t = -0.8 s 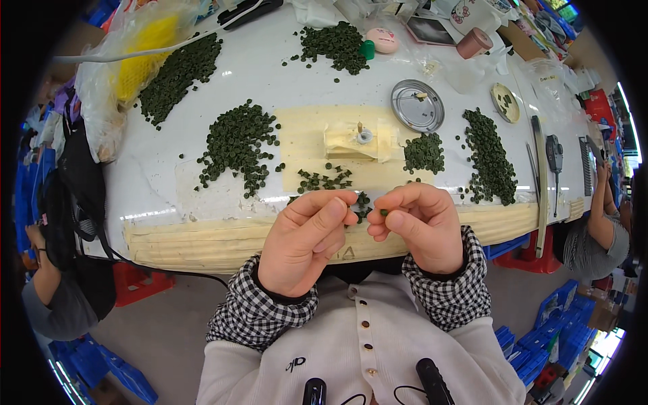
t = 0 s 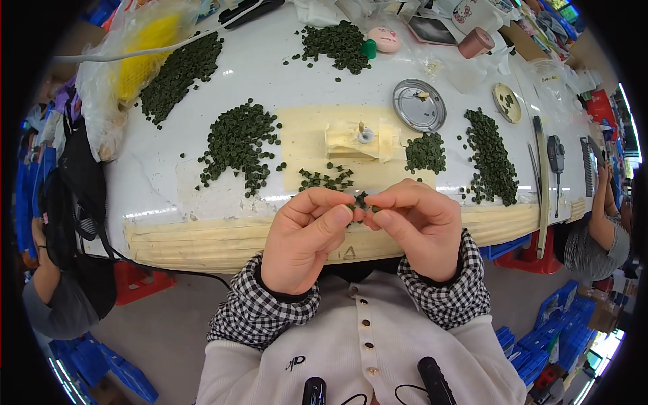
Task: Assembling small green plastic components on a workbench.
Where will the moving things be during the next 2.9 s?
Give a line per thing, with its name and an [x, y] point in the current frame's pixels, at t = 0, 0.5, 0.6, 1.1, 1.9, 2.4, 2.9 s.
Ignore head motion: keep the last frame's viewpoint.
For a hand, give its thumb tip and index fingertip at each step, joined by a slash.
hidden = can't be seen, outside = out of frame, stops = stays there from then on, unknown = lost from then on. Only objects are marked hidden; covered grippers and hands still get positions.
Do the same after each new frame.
small green plastic cap: [376, 209] [368, 217] [369, 216] [369, 216] [355, 205] stops
small green plastic piece: [351, 208] [364, 218] [365, 217] [366, 217] [354, 206] stops
left hand: [336, 211]/[348, 200] [348, 218]/[357, 213] [349, 217]/[357, 213] [355, 219]/[357, 214] [350, 214]/[346, 209] [346, 213]/[345, 195] [342, 212]/[345, 195]
right hand: [377, 218]/[370, 198] [369, 222]/[372, 203] [369, 221]/[372, 202] [369, 223]/[373, 205] [358, 232]/[360, 197] unknown

